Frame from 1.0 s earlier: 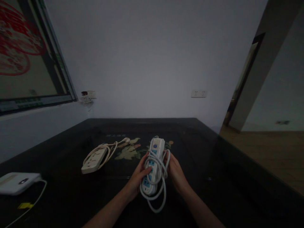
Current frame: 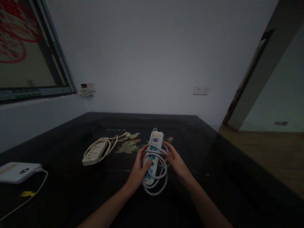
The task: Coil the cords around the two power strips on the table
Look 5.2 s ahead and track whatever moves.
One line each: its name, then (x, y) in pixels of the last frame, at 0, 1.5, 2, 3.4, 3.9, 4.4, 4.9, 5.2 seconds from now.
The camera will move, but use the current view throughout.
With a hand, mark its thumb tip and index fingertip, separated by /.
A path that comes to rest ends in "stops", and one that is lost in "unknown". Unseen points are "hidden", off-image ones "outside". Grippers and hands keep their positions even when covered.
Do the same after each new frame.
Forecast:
white power strip with blue sockets and cord: (153, 158) (157, 173) (159, 174) (160, 151) (162, 168) (156, 169) (154, 168) (155, 166)
left hand: (153, 159)/(148, 146) (144, 151)/(144, 155) (153, 164)/(155, 157) (152, 158)/(157, 147) (151, 163)/(155, 156) (145, 175)/(150, 161) (110, 189)/(122, 176) (120, 184)/(121, 174)
right hand: (166, 152)/(163, 143) (159, 162)/(158, 157) (163, 157)/(158, 149) (229, 207)/(228, 207) outside outside/(208, 226) (154, 199)/(152, 193) (149, 188)/(151, 186)

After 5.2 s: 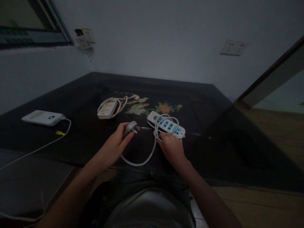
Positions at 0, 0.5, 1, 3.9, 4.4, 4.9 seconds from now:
white power strip with blue sockets and cord: (166, 125) (166, 126) (165, 127) (164, 130) (167, 135) (166, 107)
left hand: (134, 133)/(134, 127) (152, 138)/(152, 139) (153, 137)/(156, 128) (158, 117)/(155, 114) (162, 121)/(158, 116) (149, 106)/(151, 105)
right hand: (158, 141)/(159, 140) (159, 135)/(157, 136) (157, 138)/(152, 133) (180, 123)/(176, 118) (175, 130)/(172, 124) (201, 126)/(201, 120)

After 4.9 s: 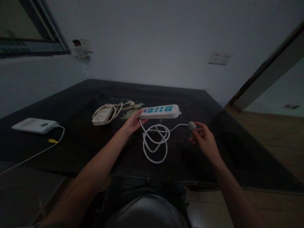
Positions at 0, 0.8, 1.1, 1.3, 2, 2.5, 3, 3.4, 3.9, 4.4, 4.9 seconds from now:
white power strip with blue sockets and cord: (159, 112) (157, 114) (161, 115) (165, 118) (164, 119) (164, 118) (167, 119) (165, 118) (165, 118) (166, 118) (164, 119)
left hand: (143, 111)/(145, 111) (147, 114)/(143, 112) (151, 115)/(147, 113) (154, 122)/(151, 115) (156, 128)/(154, 129) (159, 129)/(158, 131) (163, 124)/(165, 122) (163, 129)/(167, 127) (164, 134)/(167, 125) (159, 127)/(161, 123) (152, 136)/(155, 135)
right hand: (191, 129)/(192, 124) (185, 136)/(183, 129) (186, 139)/(183, 131) (187, 140)/(185, 133) (198, 137)/(200, 124) (183, 135)/(182, 129) (183, 137)/(181, 128) (170, 133)/(168, 124) (168, 135)/(168, 125) (171, 130)/(171, 127) (164, 136)/(163, 134)

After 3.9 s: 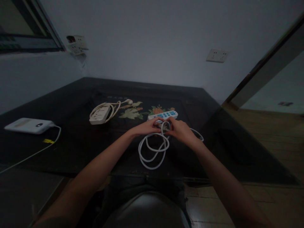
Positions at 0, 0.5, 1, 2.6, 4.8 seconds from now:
white power strip with blue sockets and cord: (163, 116) (165, 116) (163, 117) (147, 120) (175, 123)
left hand: (163, 132)/(166, 123) (158, 126)/(160, 121) (150, 134)/(154, 134) (134, 135)/(138, 129) unknown
right hand: (166, 133)/(166, 123) (169, 128)/(169, 125) (163, 134)/(162, 132) (158, 126)/(149, 125) (185, 136)/(181, 136)

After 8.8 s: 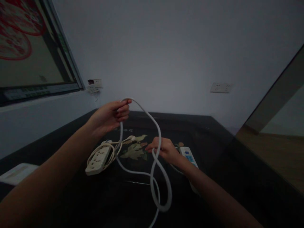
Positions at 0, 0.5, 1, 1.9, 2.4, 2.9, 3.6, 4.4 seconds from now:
white power strip with blue sockets and cord: (190, 165) (193, 164) (198, 181) (198, 173) (201, 173) (194, 172) (194, 172) (203, 174)
right hand: (150, 149)/(147, 150) (157, 134)/(151, 141) (167, 116)/(164, 119) (150, 112)/(153, 118) (153, 119)/(155, 123) (179, 135)/(173, 143) (179, 160)/(173, 150) (190, 148)/(185, 145)

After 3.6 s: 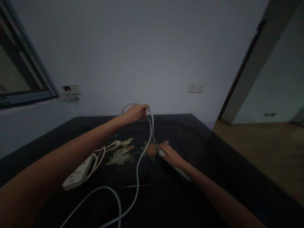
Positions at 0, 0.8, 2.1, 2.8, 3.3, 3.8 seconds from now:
white power strip with blue sockets and cord: (174, 165) (180, 164) (169, 165) (165, 158) (164, 168) (158, 170)
left hand: (144, 112)/(148, 115) (96, 159)/(86, 169) outside (137, 15)/(144, 27) (123, 27)/(134, 42) (57, 158)/(57, 166)
right hand: (163, 156)/(157, 149) (173, 144)/(169, 142) (165, 144)/(168, 142) (172, 81)/(179, 59) outside/(158, 23) (184, 30)/(185, 37)

